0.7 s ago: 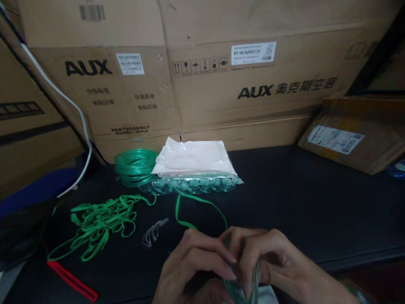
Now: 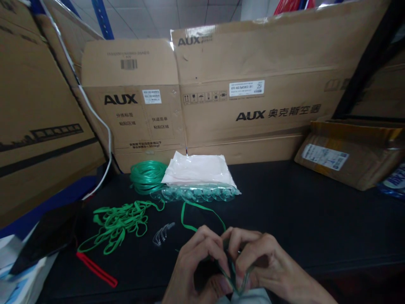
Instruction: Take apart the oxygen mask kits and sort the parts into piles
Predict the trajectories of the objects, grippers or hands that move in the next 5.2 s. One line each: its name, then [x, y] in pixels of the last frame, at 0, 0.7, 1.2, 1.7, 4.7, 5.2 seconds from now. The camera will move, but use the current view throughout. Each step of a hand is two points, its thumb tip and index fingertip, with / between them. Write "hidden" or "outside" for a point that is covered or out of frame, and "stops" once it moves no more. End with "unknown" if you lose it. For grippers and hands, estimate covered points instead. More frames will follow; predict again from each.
clear green oxygen mask: [238, 279] [239, 290] [234, 269] [230, 241] [220, 218] [243, 230]
left hand: [238, 286]/[230, 281] [240, 297]/[236, 301] [237, 281]/[233, 276] [234, 260]/[225, 259] [214, 232]/[216, 226] [222, 274]/[221, 251]
right hand: [241, 295]/[237, 288] outside/[241, 300] [239, 289]/[240, 287] [231, 263]/[228, 223] [289, 291]/[269, 291] [242, 232]/[235, 234]

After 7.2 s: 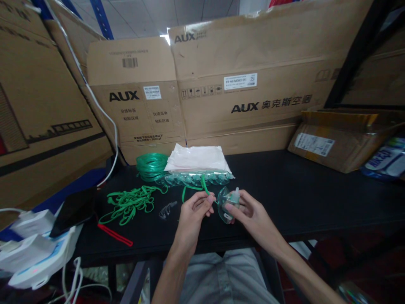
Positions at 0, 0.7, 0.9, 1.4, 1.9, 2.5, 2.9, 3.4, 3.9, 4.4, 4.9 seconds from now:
green elastic strap: [202, 183] [201, 186] [201, 186] [202, 186] [200, 187] [204, 186] [203, 187] [211, 199] [211, 195] [207, 192] [211, 195]
left hand: [215, 196]/[214, 195] [214, 197]/[213, 196] [215, 197]/[214, 195] [219, 199]/[217, 199] [225, 205]/[223, 202] [223, 206]/[224, 208] [218, 203]/[219, 208] [214, 203]/[216, 206] [223, 210]/[223, 207] [190, 230]/[193, 222] [201, 204]/[200, 206]
right hand: [225, 205]/[228, 202] [224, 210]/[230, 200] [223, 212]/[229, 200] [225, 209]/[228, 199] [232, 201]/[238, 184] [230, 206]/[226, 207] [234, 213]/[231, 216] [257, 239]/[257, 241] [228, 206]/[228, 196] [233, 201]/[231, 194] [229, 204]/[223, 201]

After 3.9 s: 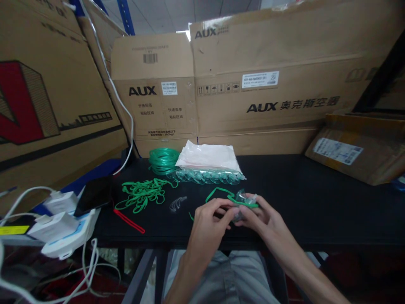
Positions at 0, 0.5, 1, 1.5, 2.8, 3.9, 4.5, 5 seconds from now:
clear green oxygen mask: [242, 206] [244, 204] [239, 208] [237, 211] [238, 211] [235, 210] [235, 212] [232, 213]
left hand: [235, 209]/[234, 206] [199, 225]/[202, 218] [212, 201]/[210, 203] [220, 201]/[218, 201] [223, 206]/[218, 202] [224, 209]/[222, 202] [222, 210]/[224, 207] [226, 212]/[228, 211]
right hand: [241, 206]/[240, 196] [246, 201]/[243, 195] [242, 204]/[235, 200] [240, 205]/[231, 204] [239, 207]/[234, 205] [236, 215]/[229, 203] [247, 220]/[227, 208] [235, 210]/[231, 206]

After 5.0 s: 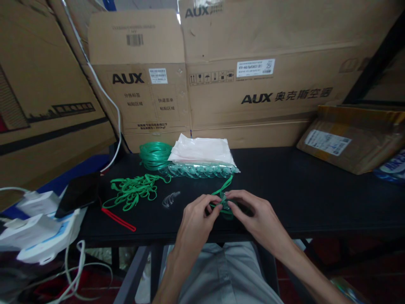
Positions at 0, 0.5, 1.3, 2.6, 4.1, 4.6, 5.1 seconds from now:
clear green oxygen mask: [226, 207] [227, 206] [241, 203] [234, 201] [233, 188] [237, 190] [233, 191]
green elastic strap: [223, 189] [222, 188] [221, 194] [216, 196] [214, 194] [228, 197] [209, 195]
left hand: [220, 206]/[222, 204] [221, 207]/[222, 205] [223, 201]/[219, 188] [228, 197]/[230, 194] [216, 174]/[218, 176] [238, 187]/[242, 185] [167, 144]/[165, 144]
right hand: [228, 203]/[225, 200] [224, 200]/[224, 205] [244, 193]/[242, 197] [263, 198]/[253, 192] [234, 196]/[232, 182] [232, 196]/[228, 184] [230, 194]/[226, 195]

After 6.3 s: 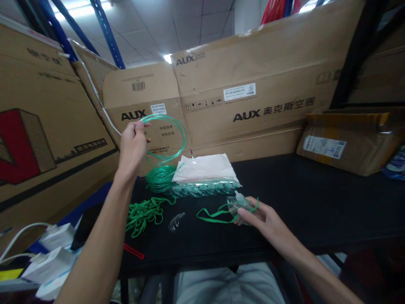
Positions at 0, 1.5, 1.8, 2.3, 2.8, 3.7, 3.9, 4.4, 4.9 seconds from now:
clear green oxygen mask: [240, 209] [340, 236] [299, 225] [267, 246] [267, 241] [259, 235] [260, 237] [253, 235] [253, 204]
green elastic strap: [215, 217] [324, 274] [274, 248] [260, 271] [261, 265] [262, 238] [263, 241] [257, 238] [258, 230]
coiled green oxygen tube: [163, 138] [227, 217] [228, 218] [232, 227] [233, 234] [225, 230] [224, 230] [223, 227] [224, 233]
left hand: [140, 121]/[150, 125] [220, 214]/[221, 207] [214, 215]/[217, 210] [235, 204]/[243, 201] [242, 204]/[241, 205] [235, 194]/[240, 194] [233, 189]/[235, 195] [238, 195]/[241, 201] [212, 201]/[215, 202]
right hand: [239, 210]/[236, 213] [334, 228]/[302, 214] [298, 213]/[283, 216] [251, 254]/[244, 237] [251, 243]/[254, 243] [247, 243]/[242, 228] [250, 247]/[245, 226] [248, 248]/[240, 226] [246, 203]/[242, 197]

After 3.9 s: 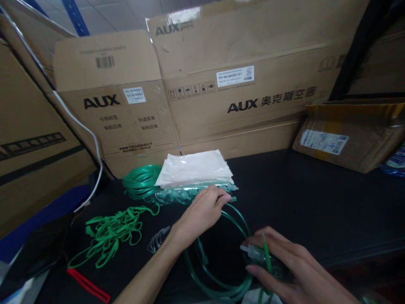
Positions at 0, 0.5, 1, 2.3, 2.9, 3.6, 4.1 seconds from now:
clear green oxygen mask: [264, 259] [256, 259] [255, 217] [227, 205] [226, 207] [223, 206] [226, 206]
green elastic strap: [268, 266] [261, 262] [263, 254] [251, 242] [239, 241] [242, 241] [238, 244]
coiled green oxygen tube: [219, 252] [217, 247] [218, 251] [213, 250] [211, 247] stops
left hand: [229, 196]/[231, 202] [235, 205]/[239, 211] [203, 211]/[206, 210] [203, 202]/[207, 204] [207, 203]/[209, 202] [202, 204]/[208, 203] [201, 206]/[208, 207]
right hand: [253, 274]/[245, 244] [250, 278]/[239, 245] [246, 217]/[240, 207] [215, 211]/[214, 205] [215, 205]/[219, 215] [212, 212]/[207, 205] [215, 213]/[210, 206]

